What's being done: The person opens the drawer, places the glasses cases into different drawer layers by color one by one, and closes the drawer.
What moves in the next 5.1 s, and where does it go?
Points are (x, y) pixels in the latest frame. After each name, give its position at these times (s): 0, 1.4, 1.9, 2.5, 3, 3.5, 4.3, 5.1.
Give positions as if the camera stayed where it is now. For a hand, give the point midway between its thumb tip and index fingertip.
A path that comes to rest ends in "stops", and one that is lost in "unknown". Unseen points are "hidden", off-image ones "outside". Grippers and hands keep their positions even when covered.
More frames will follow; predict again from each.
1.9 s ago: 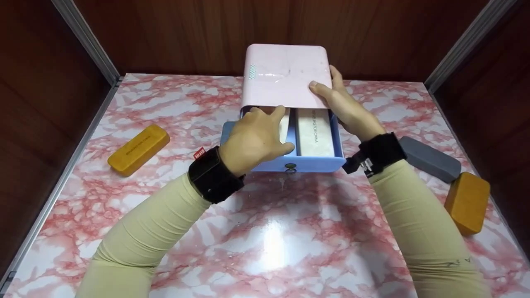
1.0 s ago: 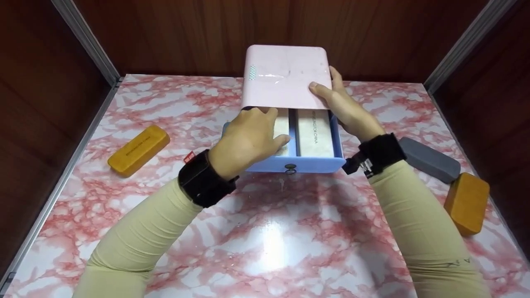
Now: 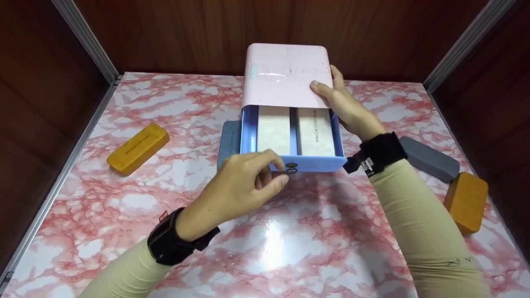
blue drawer: (293, 153) (293, 153) (293, 153) (290, 139) (289, 127) (290, 120) (289, 116) (290, 114)
left hand: (288, 174) (305, 179) (305, 168) (302, 151) (302, 137) (301, 130) (300, 124) (302, 121)

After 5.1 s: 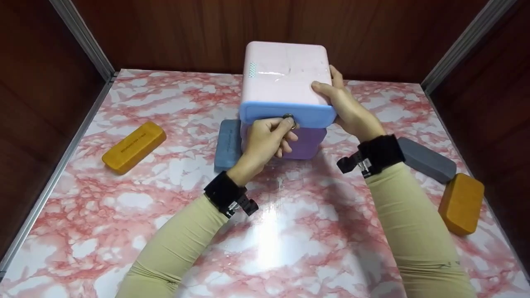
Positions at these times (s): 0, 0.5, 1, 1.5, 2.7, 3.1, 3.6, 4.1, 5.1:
purple drawer: (299, 144) (299, 144) (299, 144) (299, 144) (284, 135) stops
left hand: (300, 121) (296, 126) (290, 137) (284, 143) (290, 139) (290, 139) (290, 143) (291, 145) (291, 151)
right hand: (325, 72) (334, 76) (341, 88) (332, 101) (323, 103) stops

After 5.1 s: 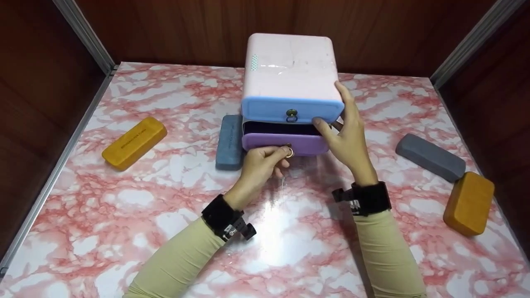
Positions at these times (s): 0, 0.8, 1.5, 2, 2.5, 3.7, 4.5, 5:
purple drawer: (287, 140) (286, 141) (286, 145) (287, 147) (289, 149) (287, 154) stops
left hand: (295, 149) (295, 153) (292, 161) (295, 165) (296, 170) (293, 186) (293, 193) (295, 204)

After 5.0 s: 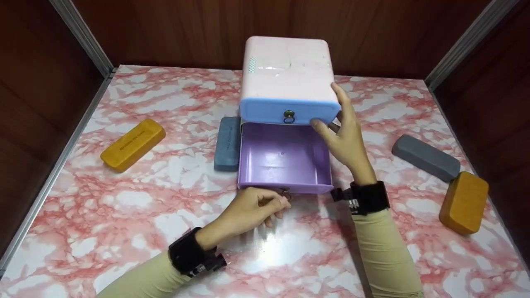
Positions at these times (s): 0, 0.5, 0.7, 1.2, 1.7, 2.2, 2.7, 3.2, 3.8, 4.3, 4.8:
blue glasses case: (227, 143) (227, 143) (227, 143) (227, 143) (228, 142) (227, 142) (222, 140) (220, 140) (214, 139) (209, 140) (228, 153)
left hand: (293, 204) (254, 152) (236, 130) (235, 129) (243, 144) (240, 144) (231, 142) (228, 141) (218, 140) (212, 145) (231, 160)

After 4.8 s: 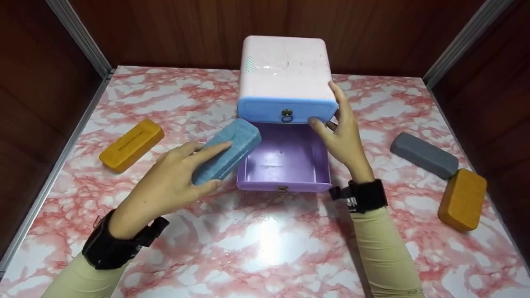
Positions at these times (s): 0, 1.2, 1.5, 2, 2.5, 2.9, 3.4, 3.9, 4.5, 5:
blue glasses case: (225, 152) (283, 154) (288, 152) (292, 150) (301, 148) (304, 150) (306, 150) stops
left hand: (229, 159) (286, 157) (294, 154) (302, 150) (311, 149) (314, 149) (317, 150) stops

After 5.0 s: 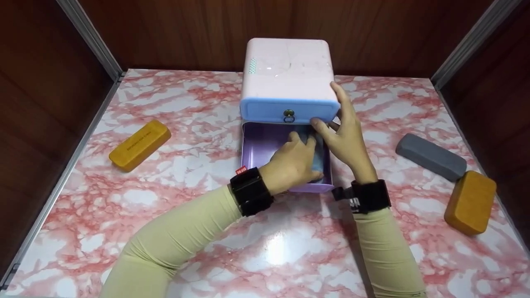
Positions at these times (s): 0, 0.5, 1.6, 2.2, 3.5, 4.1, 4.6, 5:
left hand: (321, 152) (322, 145) (264, 95) stops
right hand: (326, 99) (327, 99) (326, 99) (326, 99) (328, 100) (374, 105) (419, 129) (433, 141)

